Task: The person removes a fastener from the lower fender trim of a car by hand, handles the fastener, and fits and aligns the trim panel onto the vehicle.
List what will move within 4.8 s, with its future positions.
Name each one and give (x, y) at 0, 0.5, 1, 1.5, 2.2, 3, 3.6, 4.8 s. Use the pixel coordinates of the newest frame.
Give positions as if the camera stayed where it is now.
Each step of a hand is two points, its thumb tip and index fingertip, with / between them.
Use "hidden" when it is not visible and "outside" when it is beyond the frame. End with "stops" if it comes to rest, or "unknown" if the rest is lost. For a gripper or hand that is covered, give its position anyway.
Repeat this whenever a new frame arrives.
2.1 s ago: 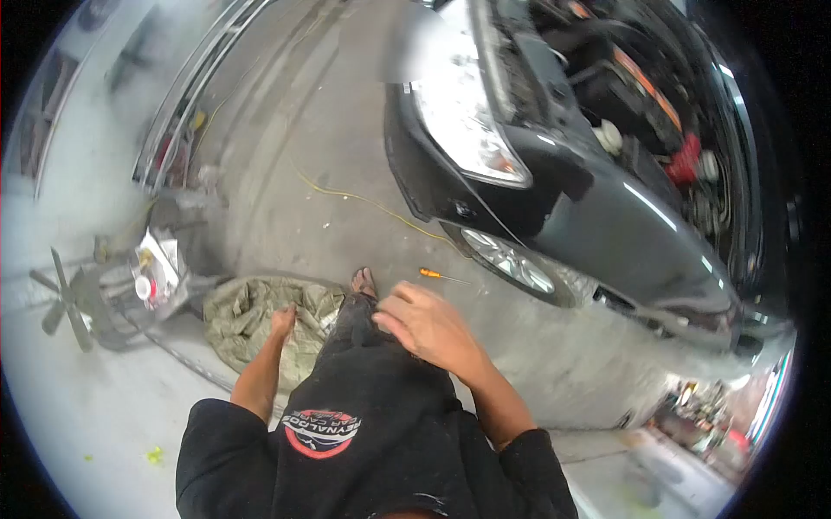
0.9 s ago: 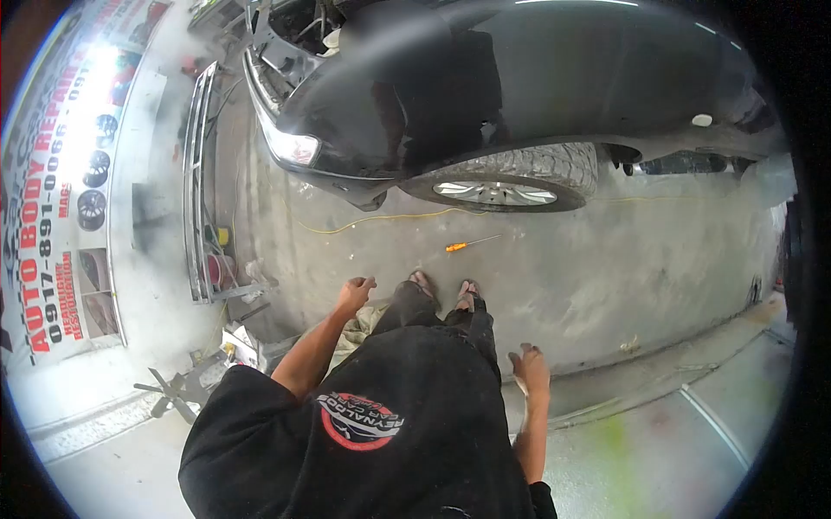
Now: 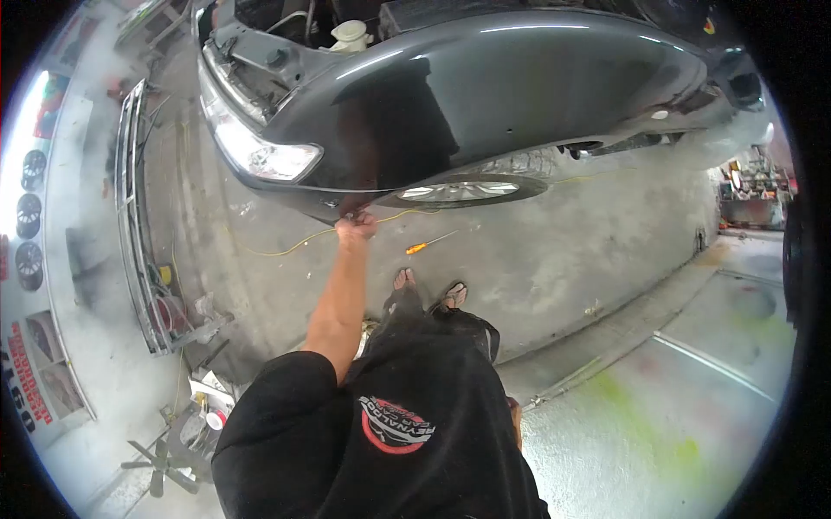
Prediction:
left hand: (345, 210)/(352, 207) (339, 260)/(345, 262) (344, 359)/(347, 370) (238, 340)/(248, 342) (252, 339)/(262, 346) (289, 322)/(289, 332) (393, 306)/(381, 325) (361, 226)/(359, 229)
right hand: (503, 395)/(501, 400) (501, 387)/(499, 392) (452, 291)/(458, 291) (359, 279)/(372, 283) (386, 283)/(395, 290) (404, 316)/(414, 313) (467, 285)/(472, 274) (364, 219)/(361, 216)

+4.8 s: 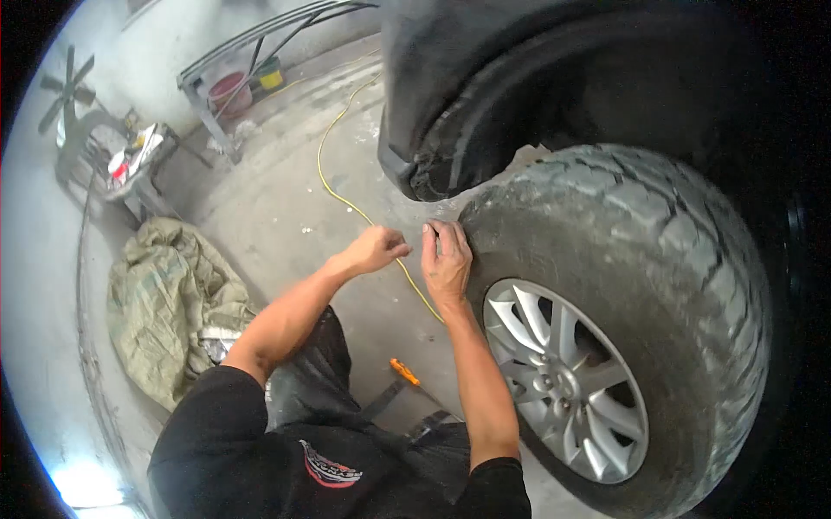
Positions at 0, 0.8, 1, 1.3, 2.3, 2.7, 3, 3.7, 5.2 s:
black plastic fender liner: (478, 136) (473, 141) (468, 136) (467, 140) (452, 162) (451, 155) (448, 147) (450, 119) (452, 122)
left hand: (408, 247)/(399, 249) (404, 289)/(398, 282) (400, 287)/(394, 281) (399, 288)/(393, 282) (417, 177)/(391, 177) (397, 189)/(386, 179) (387, 195)/(383, 192) (405, 186)/(386, 194) (416, 182)/(392, 191)
right hand: (426, 229)/(430, 222) (412, 196)/(437, 184) (412, 194)/(437, 182) (414, 193)/(434, 179) (421, 196)/(432, 186) (419, 197)/(434, 190) (412, 195)/(432, 182) (410, 215)/(422, 182) (416, 187)/(430, 194)

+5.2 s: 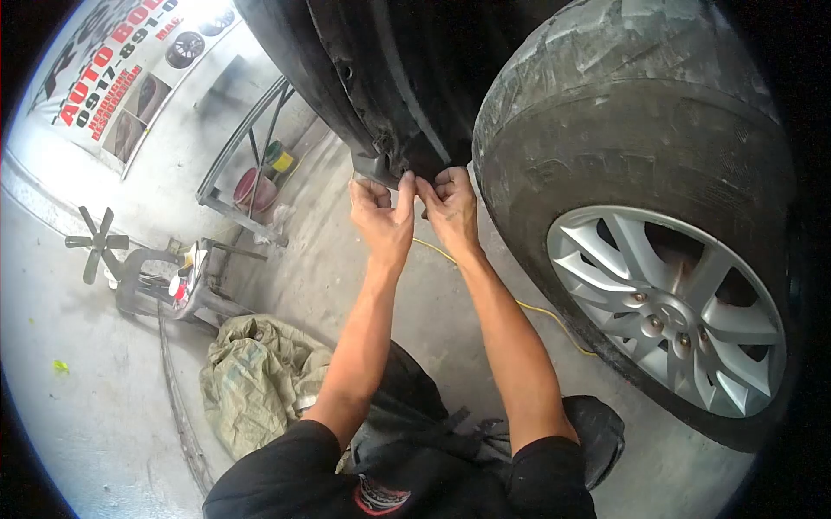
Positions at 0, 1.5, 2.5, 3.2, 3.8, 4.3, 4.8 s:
black plastic fender liner: (413, 104) (411, 117) (413, 121) (410, 115) (414, 120) (413, 133) (416, 139)
left hand: (403, 174)/(385, 193) (460, 224)/(415, 197) (420, 206)/(417, 203) (411, 206)/(394, 181) (399, 179)/(368, 186) (396, 181)/(369, 184) (397, 199)/(394, 189)
right hand: (415, 181)/(436, 182) (415, 175)/(427, 169) (418, 184)/(424, 158) (414, 185)/(429, 162) (415, 189)/(427, 166) stops

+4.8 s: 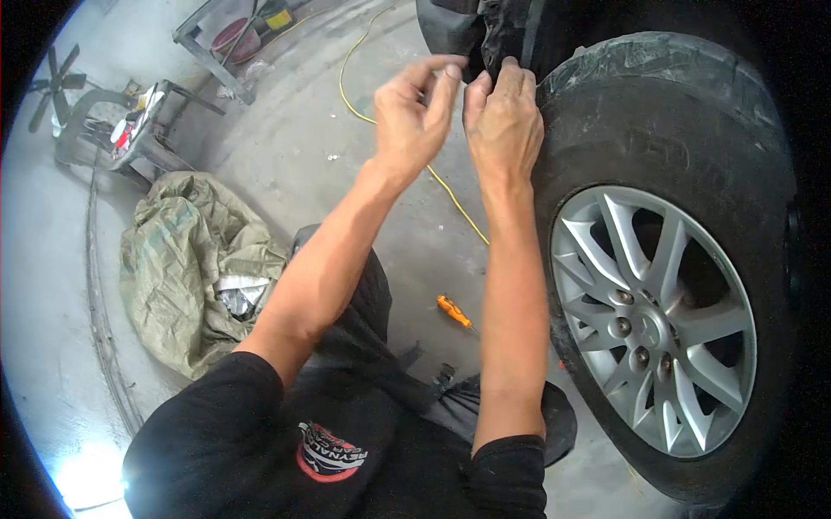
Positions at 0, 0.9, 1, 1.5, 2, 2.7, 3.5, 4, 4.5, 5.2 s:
black plastic fender liner: (513, 26) (534, 62) (538, 54) (541, 15) (543, 15) (543, 13) (535, 32) (529, 34) stops
left hand: (455, 73)/(453, 63) (575, 134)/(523, 83) (574, 143)/(520, 90) (544, 145)/(506, 94) (539, 140)/(505, 68) (542, 150)/(509, 79) (410, 113)/(426, 114) (400, 110)/(415, 113) (394, 96)/(402, 98) (381, 86)/(393, 86)
right hand: (484, 74)/(509, 64) (450, 69)/(473, 51) (470, 67)/(470, 50) (488, 56)/(479, 55) (480, 52)/(460, 75) (480, 46)/(458, 56) (487, 48)/(456, 75) (485, 51)/(461, 69) (464, 59)/(445, 46) (455, 51)/(449, 41)

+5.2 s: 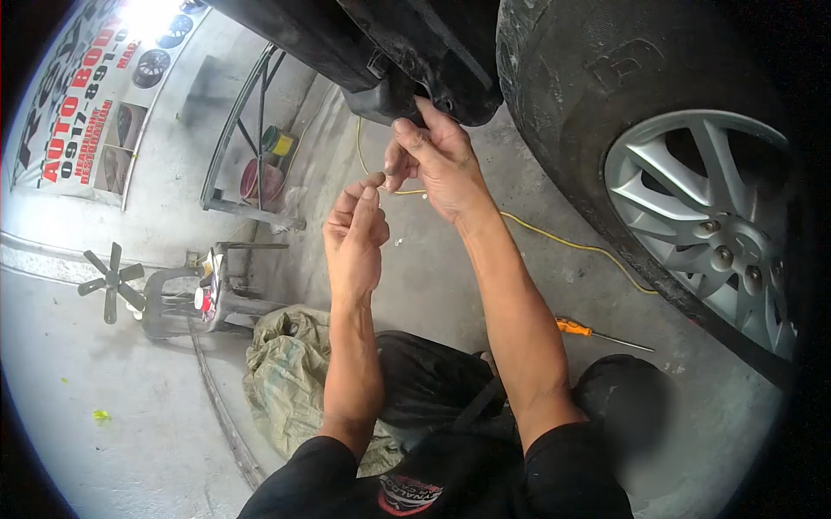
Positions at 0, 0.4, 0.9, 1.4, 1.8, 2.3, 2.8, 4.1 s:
black plastic fender liner: (444, 54) (450, 59) (444, 51) (445, 47) (445, 46) (453, 60) (449, 56) (433, 41)
left hand: (368, 189)/(380, 180) (377, 182)/(387, 171) (389, 179)/(398, 176) (392, 180)/(398, 179) (367, 178)/(385, 165) (391, 125)/(410, 136) (394, 117)/(420, 133) (371, 169)/(447, 166)
right hand: (396, 122)/(391, 111) (400, 113)/(389, 105) (418, 100)/(415, 118) (412, 97)/(409, 120) (423, 122)/(404, 127) (442, 134)/(437, 122) (437, 139)/(433, 124) (474, 167)/(467, 161)

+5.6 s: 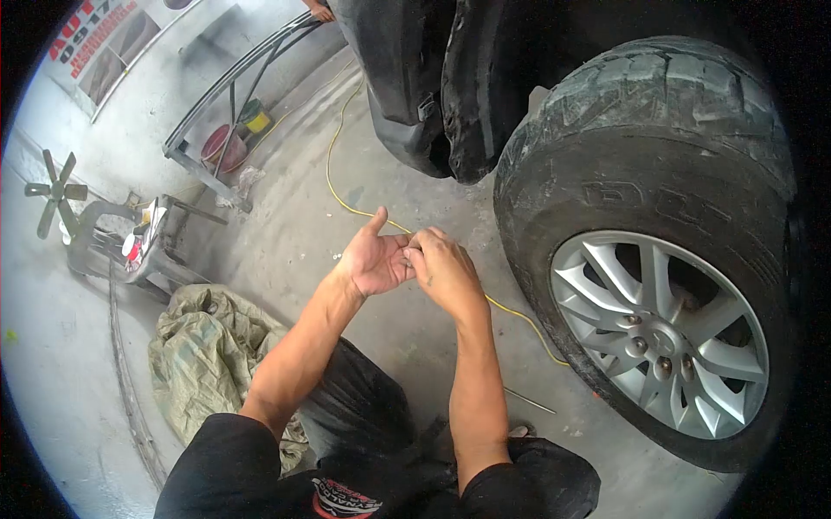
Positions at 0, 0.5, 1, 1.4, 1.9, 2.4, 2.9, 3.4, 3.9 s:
black plastic fender liner: (473, 104) (473, 104) (477, 98) (481, 103) (484, 101) (489, 96) (490, 97) (487, 100) (493, 97)
small metal bolt: hidden (415, 220) (401, 222) (415, 194) (432, 153) (433, 151) (434, 152) (434, 153) (441, 157)
left hand: (384, 207)/(432, 236) (407, 211)/(421, 220) (450, 173)/(470, 196) (447, 178)/(477, 196) (433, 176)/(480, 192) (435, 175)/(475, 193) (410, 165)/(423, 181) (410, 156)/(430, 169) (408, 161)/(418, 181)
right hand: (413, 249)/(418, 246) (424, 218)/(426, 215) (405, 231)/(403, 217) (418, 201)/(424, 184) (433, 160)/(441, 148) stops

